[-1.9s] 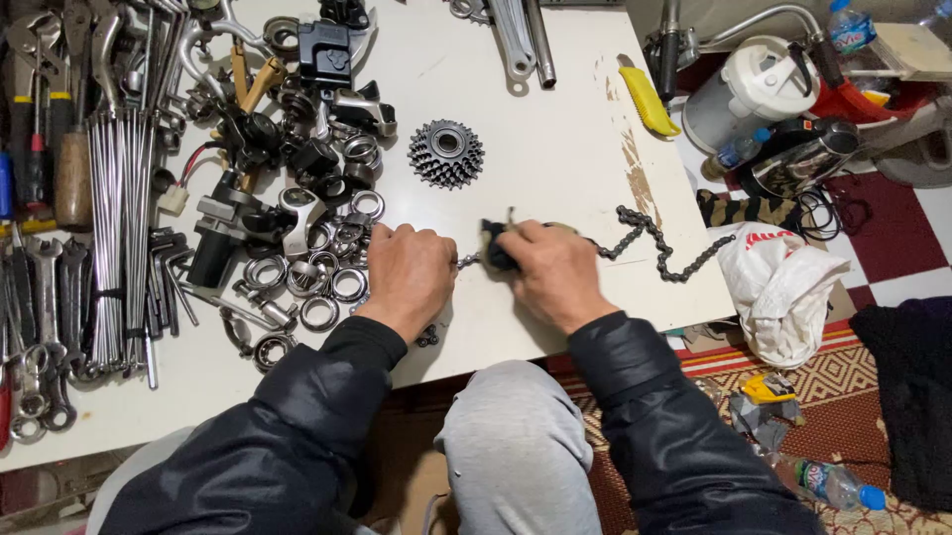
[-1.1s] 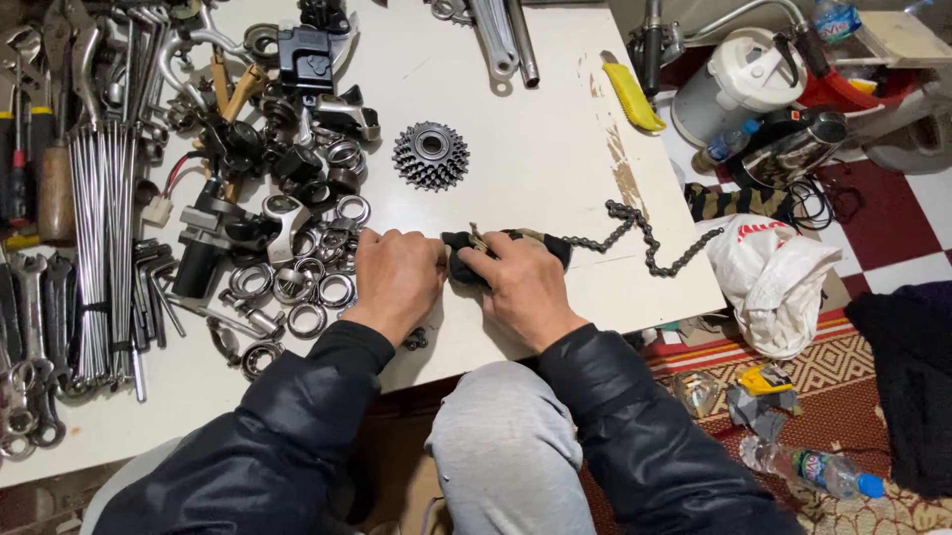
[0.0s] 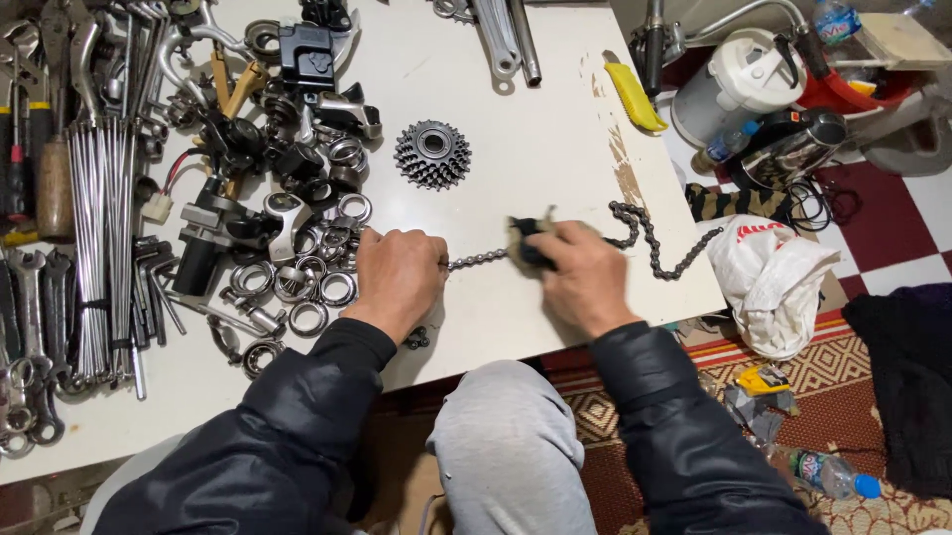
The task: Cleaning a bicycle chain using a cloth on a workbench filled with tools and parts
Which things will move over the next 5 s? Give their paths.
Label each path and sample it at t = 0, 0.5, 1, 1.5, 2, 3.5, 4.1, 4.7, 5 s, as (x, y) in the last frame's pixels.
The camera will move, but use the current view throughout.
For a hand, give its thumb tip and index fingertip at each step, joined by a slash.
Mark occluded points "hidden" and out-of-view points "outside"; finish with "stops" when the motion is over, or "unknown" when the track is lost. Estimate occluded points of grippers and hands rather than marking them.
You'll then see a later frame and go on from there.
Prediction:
dark metal bicycle chain: (495, 256) (513, 252) (521, 250) (607, 235) (535, 243) (550, 237) (557, 237) (612, 228) (594, 227)
black and khaki camouflage cloth: (533, 242) (556, 235) (564, 234) (531, 240) (586, 222) (603, 220) (607, 217) (551, 241) (527, 255)
left hand: (439, 271)/(438, 273) (441, 268)/(438, 268) (444, 266)/(440, 271) (440, 265)/(439, 271) (440, 266)/(439, 273) (443, 268)/(439, 271) (442, 267)/(439, 270) (441, 269)/(438, 274) (462, 274)/(462, 278)
right hand: (547, 264)/(530, 243) (563, 262)/(549, 227) (573, 253)/(562, 237) (489, 264)/(502, 249) (566, 233)/(574, 227) (596, 230)/(603, 221) (601, 231)/(608, 223) (524, 268)/(515, 228) (506, 290)/(494, 254)

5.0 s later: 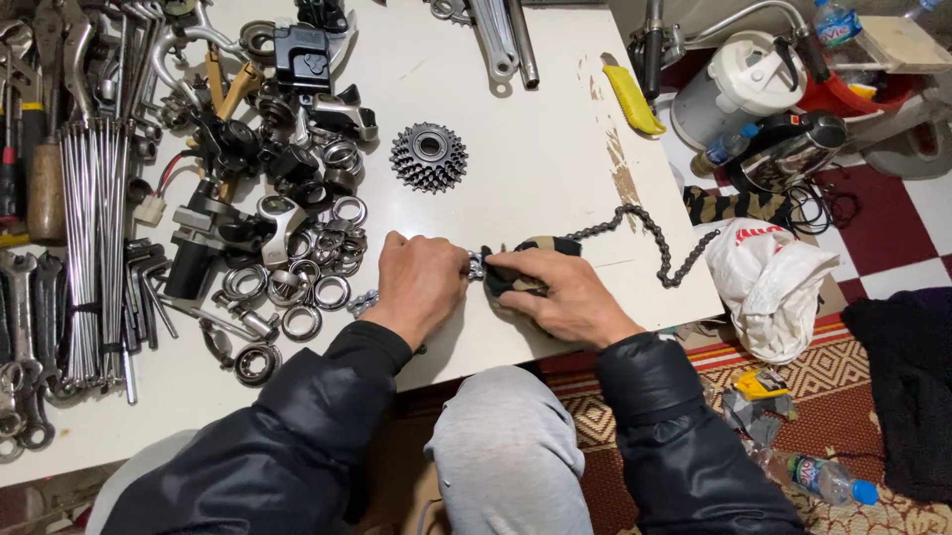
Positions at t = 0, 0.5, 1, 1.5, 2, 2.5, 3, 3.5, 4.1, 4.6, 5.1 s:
dark metal bicycle chain: (592, 230) (594, 234) (594, 233) (524, 197) (549, 207) (551, 208) (552, 205) (553, 207) (553, 209) (555, 213) (552, 217)
black and khaki camouflage cloth: (524, 259) (548, 251) (545, 243) (565, 197) (458, 240) (459, 242) (479, 225) (483, 224) (494, 226) (495, 232) (480, 243)
left hand: (459, 277)/(459, 281) (482, 274)/(484, 277) (440, 285)/(431, 264) (412, 294)/(412, 275) (419, 283)/(416, 273) (422, 281)/(421, 275) (427, 279)/(427, 271) (429, 281)/(431, 274) (428, 276)/(431, 271) (435, 275)/(435, 273) (439, 281)/(439, 276)
right hand: (503, 294)/(490, 257) (492, 276)/(493, 252) (503, 257)/(507, 248) (543, 205)/(549, 198) (443, 275)/(439, 245) (439, 280)/(435, 256) (469, 241)/(472, 226) (478, 224)/(489, 218) (489, 239)/(496, 223) (494, 246)/(494, 235) (477, 258)/(484, 241)

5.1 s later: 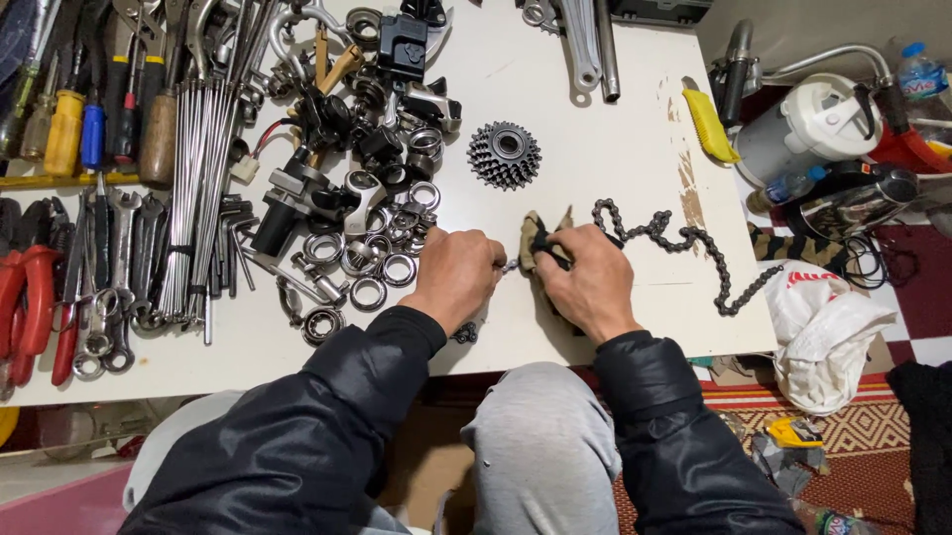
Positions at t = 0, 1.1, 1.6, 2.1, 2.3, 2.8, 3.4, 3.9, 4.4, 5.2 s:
black and khaki camouflage cloth: (544, 242) (576, 245) (576, 244) (557, 246) (566, 244) (545, 254) (555, 254) (572, 248) (562, 245) (551, 242)
left hand: (497, 274)/(497, 269) (500, 270)/(499, 266) (504, 269)/(502, 267) (504, 271)/(504, 269) (507, 272)/(507, 271) (503, 271)/(496, 267) (504, 273)/(502, 268) (506, 276)/(503, 271) (509, 278)/(510, 272) (517, 276)/(515, 273)
right hand: (540, 257)/(549, 242) (582, 264)/(581, 245) (583, 262)/(581, 250) (550, 257)/(556, 250) (566, 252)/(570, 241) (520, 279)/(521, 257) (546, 278)/(545, 257) (572, 272)/(568, 254) (562, 266)/(559, 251) (550, 257)/(552, 239)

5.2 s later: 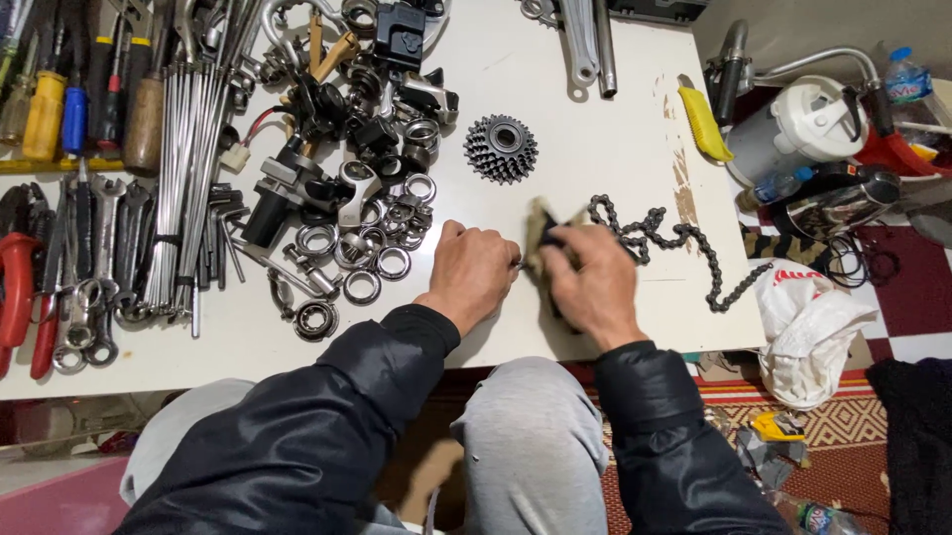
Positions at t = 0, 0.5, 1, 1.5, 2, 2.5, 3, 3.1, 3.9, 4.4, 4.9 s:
black and khaki camouflage cloth: (549, 238) (574, 242) (578, 245) (544, 246) (538, 244) (544, 248) (598, 244) (595, 244) (592, 248) (591, 243) (574, 242)
left hand: (513, 271)/(512, 269) (494, 273)/(490, 267) (495, 272)/(490, 269) (494, 272)/(492, 268) (494, 268)/(490, 265) (493, 273)/(490, 270) (497, 270)/(496, 268) (500, 271)/(498, 269) (500, 263)/(500, 261) (508, 264)/(507, 264) (511, 264)/(509, 264)
right hand: (547, 253)/(550, 235) (578, 257)/(578, 244) (584, 263)/(584, 248) (547, 270)/(547, 253) (522, 271)/(511, 258) (524, 273)/(523, 253) (599, 264)/(598, 250) (592, 263)/(591, 251) (584, 266)/(584, 252) (592, 264)/(594, 249) (574, 261)/(573, 250)

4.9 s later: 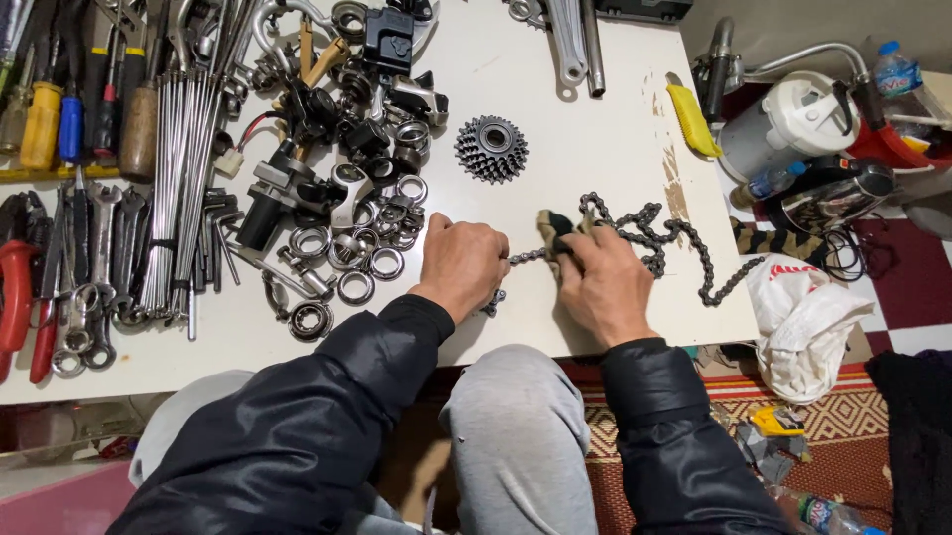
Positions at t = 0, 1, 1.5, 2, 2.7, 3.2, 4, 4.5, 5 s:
black and khaki camouflage cloth: (562, 238) (548, 238) (526, 238) (577, 238) (579, 241) (549, 241) (535, 243) (577, 240) (550, 242)
left hand: (501, 261)/(499, 261) (486, 261)/(480, 262) (490, 264)/(484, 265) (485, 267)/(479, 264) (487, 256)/(480, 254) (491, 263)/(486, 262) (478, 265)/(479, 262) (460, 269)/(458, 269) (453, 275)/(456, 272)
right hand: (563, 257)/(562, 245) (545, 261)/(545, 246) (518, 266)/(516, 251) (578, 258)/(579, 243) (577, 262)/(581, 246) (550, 259)/(549, 245) (531, 266)/(530, 250) (580, 256)/(581, 243) (550, 261)/(549, 250)

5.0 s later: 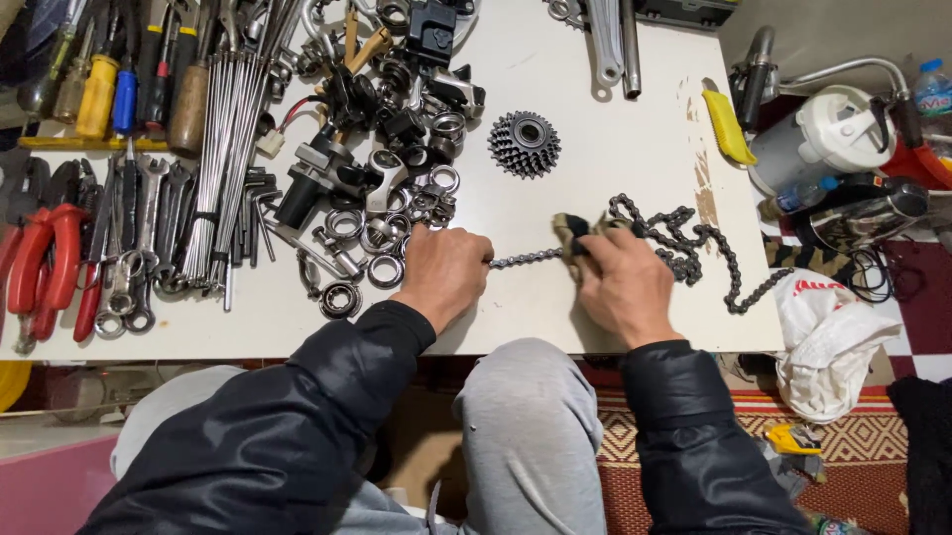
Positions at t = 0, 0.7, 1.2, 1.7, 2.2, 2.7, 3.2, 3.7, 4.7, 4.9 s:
dark metal bicycle chain: (643, 226) (640, 227) (651, 234) (671, 241) (664, 233) (670, 222) (673, 224) (669, 220) stops
black and khaki camouflage cloth: (580, 239) (554, 239) (535, 245) (535, 245) (550, 267) (546, 278) (562, 278) (549, 275) stops
left hand: (481, 266)/(484, 264) (479, 266)/(480, 267) (481, 264)/(483, 263) (504, 222)/(513, 213) (473, 205)/(483, 192) (517, 223)/(524, 209) (504, 212)/(511, 198) (520, 204)/(529, 193) (504, 181)/(511, 169) (499, 181)/(502, 170)
right hand: (579, 258)/(578, 247) (552, 249)/(550, 242) (534, 272)/(532, 249) (514, 241)/(500, 197) (549, 260)/(531, 228) (523, 245)/(515, 231) (548, 255)/(543, 241) (533, 244)/(532, 237) (538, 246)/(535, 232) (551, 246)/(544, 231)

